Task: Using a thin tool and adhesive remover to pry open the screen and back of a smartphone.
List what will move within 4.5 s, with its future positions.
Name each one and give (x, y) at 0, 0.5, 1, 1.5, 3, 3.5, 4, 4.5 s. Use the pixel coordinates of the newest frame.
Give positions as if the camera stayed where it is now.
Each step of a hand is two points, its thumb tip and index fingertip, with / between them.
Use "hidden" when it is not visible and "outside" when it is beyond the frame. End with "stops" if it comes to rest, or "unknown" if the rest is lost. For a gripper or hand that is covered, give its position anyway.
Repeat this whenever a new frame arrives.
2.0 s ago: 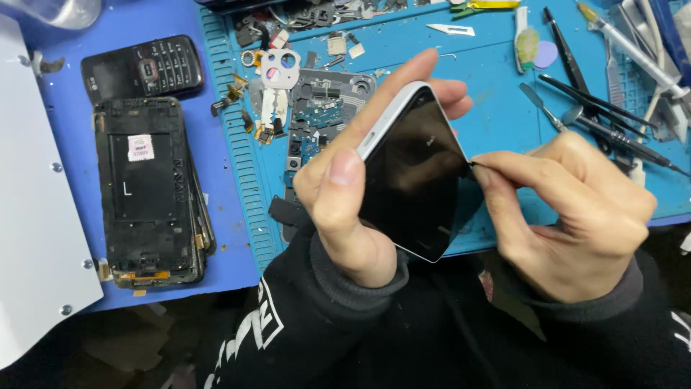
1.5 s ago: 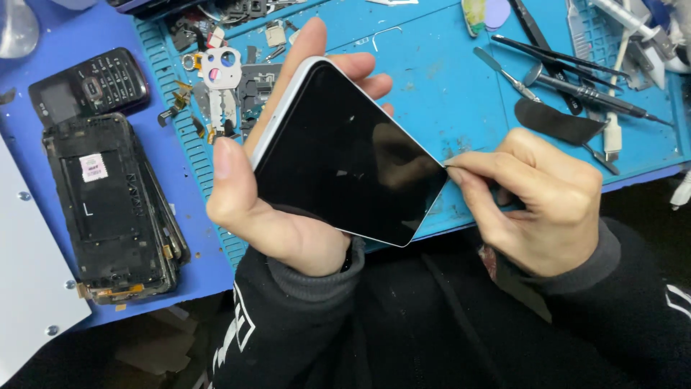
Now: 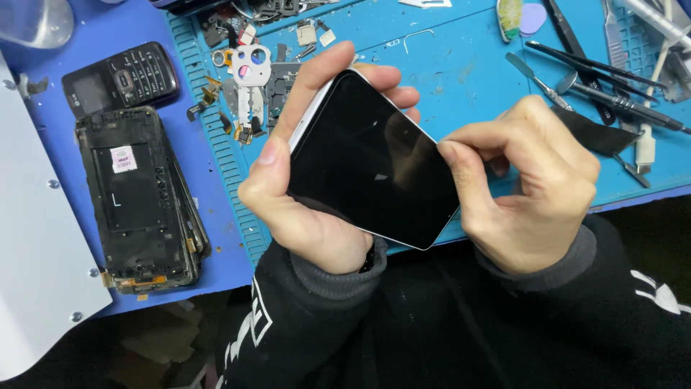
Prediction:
white-framed smartphone with black screen: (373, 162) (372, 166) (386, 164) (381, 162) (376, 176) stops
left hand: (266, 149)/(346, 77) (274, 150)/(354, 83) (278, 144)/(361, 75) (273, 138)/(353, 77) (271, 156)/(363, 78) (273, 151)/(358, 83) (262, 149)/(350, 84) (261, 150)/(353, 86)
right hand: (449, 143)/(459, 141) (442, 135)/(455, 141) (463, 150)/(472, 145) (480, 172)/(486, 166) (449, 142)/(459, 139) (477, 173)/(479, 166) (479, 181)/(484, 176) (451, 146)/(458, 147)

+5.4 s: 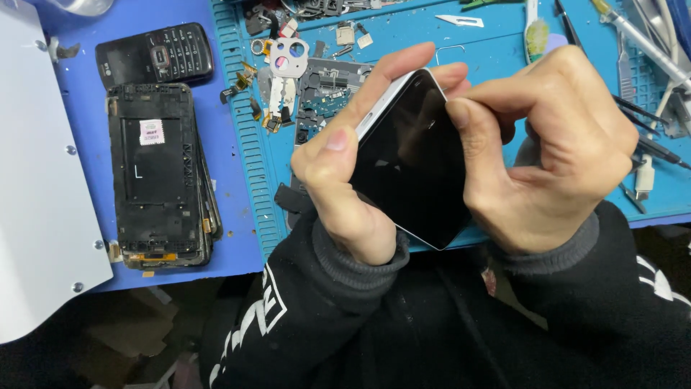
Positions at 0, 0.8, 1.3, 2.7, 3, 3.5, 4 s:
white-framed smartphone with black screen: (411, 160) (426, 162) (422, 158) (410, 164) (404, 160) (419, 164) (432, 159)
thin black plastic pry card: (603, 152) (603, 152) (603, 152) (603, 152) (603, 152) (603, 152) (648, 155)
left hand: (329, 129)/(419, 65) (336, 131)/(419, 74) (323, 124)/(404, 78) (340, 132)/(419, 74) (327, 132)/(402, 65) (318, 123)/(403, 64) (330, 113)/(410, 48)
right hand: (471, 105)/(476, 110) (483, 144)/(494, 141) (503, 185)/(510, 178) (459, 74)/(466, 81) (548, 105)/(543, 103) (523, 169)/(549, 130) (601, 154)/(629, 126)

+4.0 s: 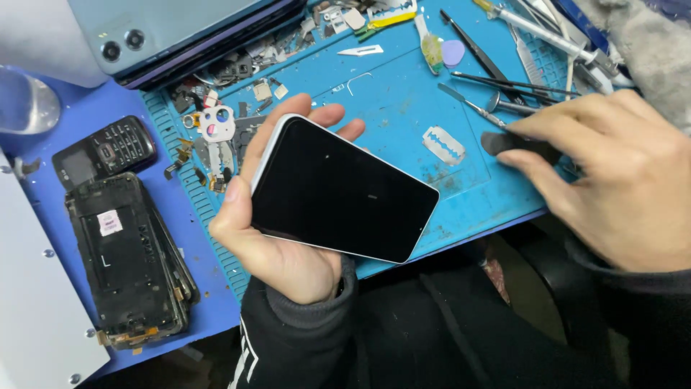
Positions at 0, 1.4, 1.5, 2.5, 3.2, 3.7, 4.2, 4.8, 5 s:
thin black plastic pry card: (520, 147) (461, 184) (470, 193) (463, 202) (465, 208) (454, 195) (485, 209) (474, 214) (471, 214)
left hand: (228, 180)/(299, 101) (224, 188)/(294, 136) (222, 191)/(292, 137) (237, 200)/(303, 145) (241, 203)/(307, 149) unknown
right hand: (509, 145)/(521, 116) (431, 173)/(435, 157) (432, 175)/(437, 161) (437, 196)/(431, 173) (437, 201)/(429, 179) (447, 192)/(443, 178) (451, 192)/(447, 183) (440, 197)/(435, 182) (440, 198)/(433, 183)

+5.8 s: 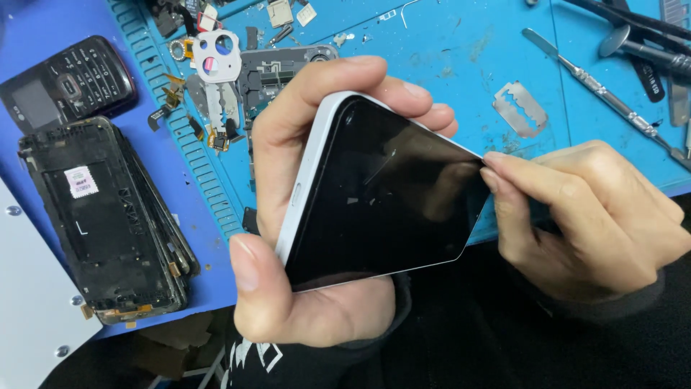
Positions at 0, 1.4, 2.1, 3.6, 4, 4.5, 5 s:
white-framed smartphone with black screen: (378, 194) (364, 195) (359, 199) (333, 271) (342, 266) (364, 238) (386, 177)
thin black plastic pry card: (538, 212) (471, 151) (460, 148) (475, 191) (499, 198) (546, 171) (584, 150)
left hand: (244, 246)/(364, 112) (243, 254)/(370, 120) (245, 248)/(368, 115) (212, 296)/(357, 77) (195, 285)/(359, 71) (203, 267)/(356, 79) (222, 191)/(343, 49)
right hand: (495, 164)/(500, 153) (488, 162)/(486, 146) (480, 155)/(479, 137) (416, 94)/(412, 86) (458, 124)/(456, 113) (564, 125)/(567, 95) (561, 138)/(562, 95)

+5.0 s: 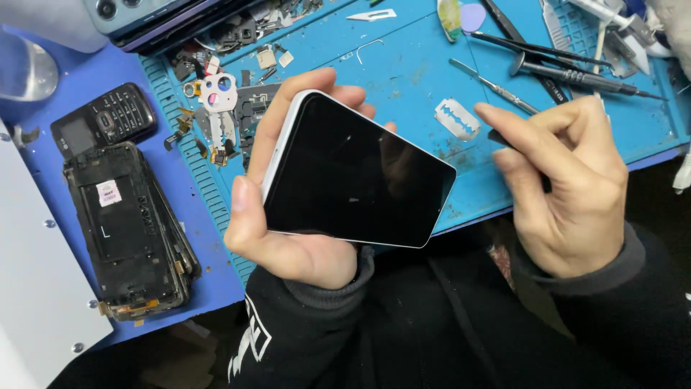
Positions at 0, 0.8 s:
white-framed smartphone with black screen: (354, 175) (359, 157)
thin black plastic pry card: (518, 155) (496, 181)
left hand: (228, 178)/(319, 86) (248, 172)/(327, 93)
right hand: (501, 148)/(492, 113) (448, 153)/(465, 137)

